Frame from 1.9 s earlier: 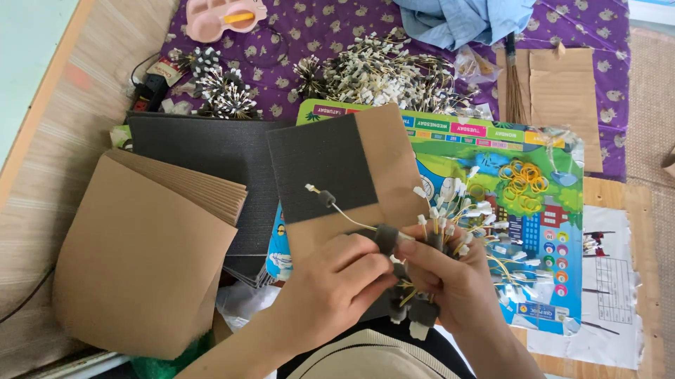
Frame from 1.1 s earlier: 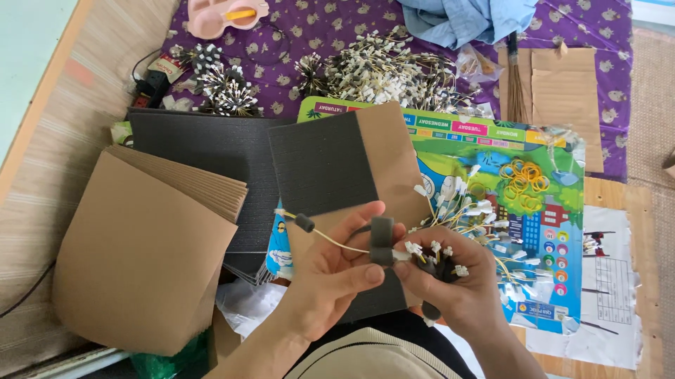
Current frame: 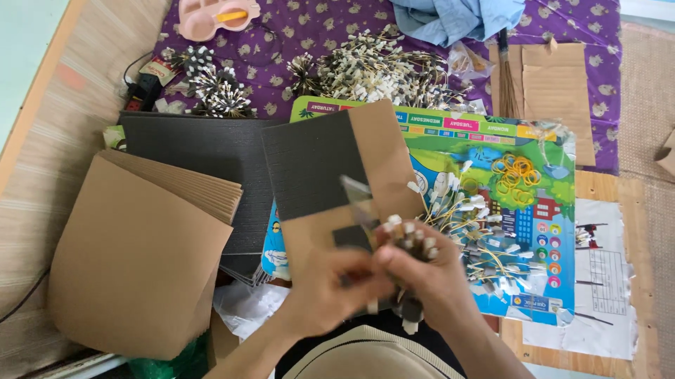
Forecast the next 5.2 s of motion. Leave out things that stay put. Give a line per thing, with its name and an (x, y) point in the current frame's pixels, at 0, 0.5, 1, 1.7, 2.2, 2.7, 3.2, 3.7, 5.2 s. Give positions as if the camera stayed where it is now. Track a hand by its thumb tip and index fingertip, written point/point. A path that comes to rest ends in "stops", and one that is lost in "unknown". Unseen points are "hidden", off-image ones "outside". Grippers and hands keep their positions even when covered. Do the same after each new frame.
bundle of foam-wrapped wires: (409, 263) (437, 252) (413, 283) (474, 201) (445, 236) (423, 258) (418, 266) (431, 261) (436, 271)
yellow wire with white connectors: hidden hidden hidden hidden (388, 218) (350, 207) (354, 219) (350, 222) (351, 226)
gray foam strip: hidden hidden hidden (266, 272) (354, 264) (362, 255) (361, 262) (379, 244) (386, 235)
left hand: (391, 286)/(382, 289) (345, 294)/(339, 264) (298, 276)/(313, 267) (271, 260)/(268, 218) (370, 249)/(365, 210) (372, 232)/(350, 195) (375, 227)/(345, 244) (357, 251)/(370, 243) (390, 269)/(390, 246)
right hand: (379, 253)/(378, 239) (424, 258)/(402, 261) (386, 292)/(367, 272) (456, 218)/(428, 206) (429, 214)/(423, 208) (396, 230)/(393, 229) (383, 257)/(385, 247) (410, 238)/(409, 233) (412, 250)/(412, 242)

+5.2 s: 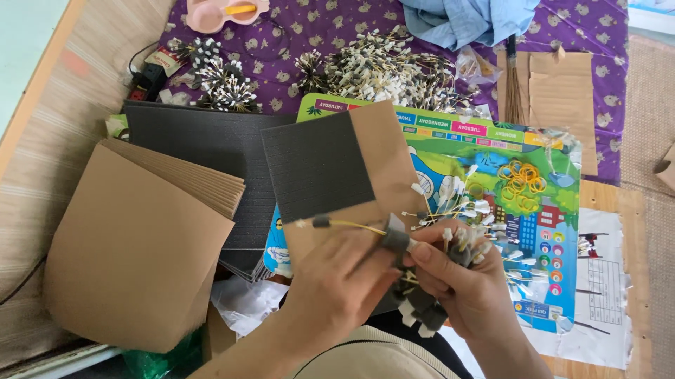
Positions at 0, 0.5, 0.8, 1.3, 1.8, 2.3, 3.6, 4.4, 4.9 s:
bundle of foam-wrapped wires: (443, 274) (442, 276) (435, 278) (431, 282) (424, 276) (404, 278) (386, 260) (386, 274) (384, 267)
yellow wire with white connectors: (359, 225) (343, 242) (337, 250) (333, 266) (402, 277) hidden hidden hidden hidden
gray foam strip: (394, 236) (388, 237) (384, 241) (380, 257) hidden hidden hidden hidden hidden
left hand: (397, 270)/(397, 247) (387, 267)/(389, 212) (383, 271)/(382, 218) (387, 275)/(382, 244) (410, 305)/(405, 300) (392, 234)/(396, 222) (373, 201)/(390, 215) (398, 246)/(397, 238) (392, 224)/(402, 228)
right hand: (418, 252)/(419, 243) (405, 256)/(404, 247) (405, 248)/(396, 245) (400, 245)/(400, 277) (400, 245)/(403, 256) (376, 273)/(375, 266) (411, 219)/(396, 227) (404, 224)/(374, 211) (397, 223)/(375, 204)

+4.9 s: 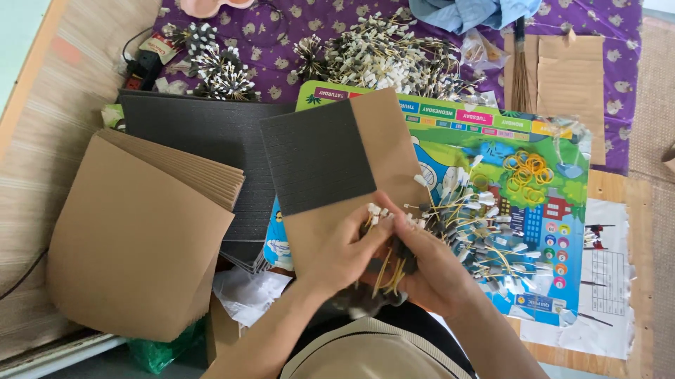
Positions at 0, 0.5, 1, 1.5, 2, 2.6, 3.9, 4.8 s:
bundle of foam-wrapped wires: (384, 261) (386, 261) (387, 267) (421, 242) (489, 213) (395, 266) (398, 269) (421, 276)
yellow wire with white connectors: hidden hidden hidden hidden hidden (351, 249) (350, 263) (334, 219)
left hand: (392, 218)/(402, 222) (409, 233)/(409, 237) (412, 236)/(401, 253) (382, 243)/(385, 216) (337, 307)/(334, 276) (342, 301)/(345, 290) (345, 244)/(334, 178) (356, 248)/(347, 198)
right hand: (397, 216)/(376, 196) (415, 210)/(386, 194) (400, 236)/(383, 179) (419, 245)/(418, 249) (469, 213)/(484, 208) (369, 243)/(359, 255) (360, 265)/(362, 264) (379, 248)/(381, 247)

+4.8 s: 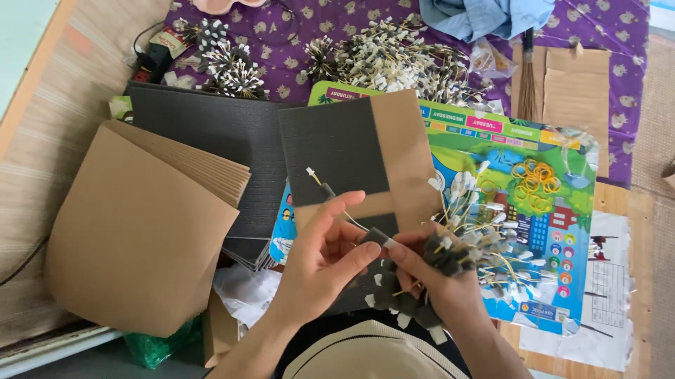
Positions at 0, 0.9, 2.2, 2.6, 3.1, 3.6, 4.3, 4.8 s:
bundle of foam-wrapped wires: (435, 279) (434, 294) (441, 289) (451, 289) (452, 296) (451, 287) (450, 263) (399, 258)
yellow wire with white connectors: (350, 219) (359, 216) hidden (355, 229) (340, 234) (338, 271) hidden hidden
yellow wire with white connectors: hidden hidden (333, 245) (333, 245) (333, 245) (333, 245) (342, 243) (357, 244)
gray foam strip: (371, 242) (358, 281) hidden (396, 254) (386, 255) (388, 270) hidden hidden
left hand: (373, 248)/(364, 198) (382, 245)/(347, 245) (392, 265)/(402, 205) (391, 283)/(404, 280) (386, 293)/(388, 228) (390, 290)/(398, 249) (350, 242)/(347, 229) (349, 256)/(353, 253)
right hand: (393, 249)/(395, 248) (384, 266)/(390, 265) (394, 271)/(397, 275) (418, 252)/(420, 264) (406, 278)/(406, 271) (410, 255)/(409, 269) (423, 238)/(415, 242) (368, 243)/(366, 241)

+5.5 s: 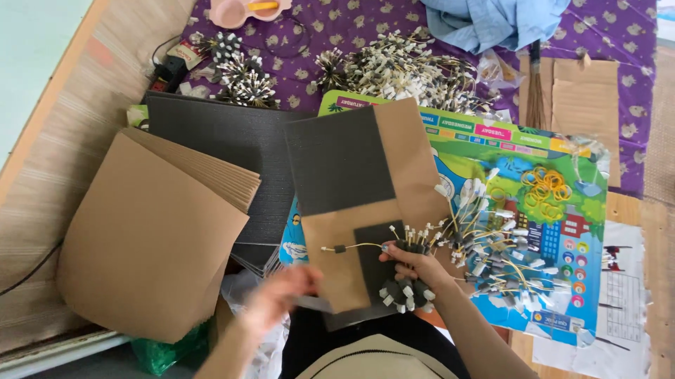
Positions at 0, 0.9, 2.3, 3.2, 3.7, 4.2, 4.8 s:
bundle of foam-wrapped wires: (409, 267) (423, 279) (424, 297) (440, 284) (442, 289) (444, 287) (437, 279)
yellow wire with white connectors: (361, 244) (350, 230) (335, 317) (364, 242) (345, 237) (339, 250) hidden
gray foam strip: (310, 303) (359, 271) (359, 265) (390, 249) (384, 245) (383, 254) hidden
left hand: (302, 286)/(315, 283) (370, 252)/(354, 218) (342, 238)/(356, 212) (366, 266)/(384, 264) (390, 287)/(402, 233) (382, 279)/(395, 228) (372, 266)/(372, 277)
right hand: (392, 247)/(385, 249) (388, 251)/(384, 260) (386, 297)/(390, 293) (411, 248)/(406, 274) (403, 269)/(409, 257) (402, 260)/(400, 262) (402, 247)/(415, 269)

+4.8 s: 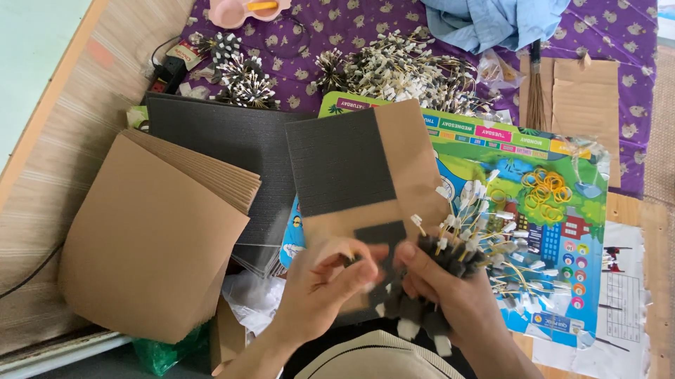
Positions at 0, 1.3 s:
bundle of foam-wrapped wires: (438, 279) (461, 199)
left hand: (373, 267)/(373, 278) (368, 252)/(361, 225)
right hand: (402, 247)/(415, 269) (434, 200)/(443, 194)

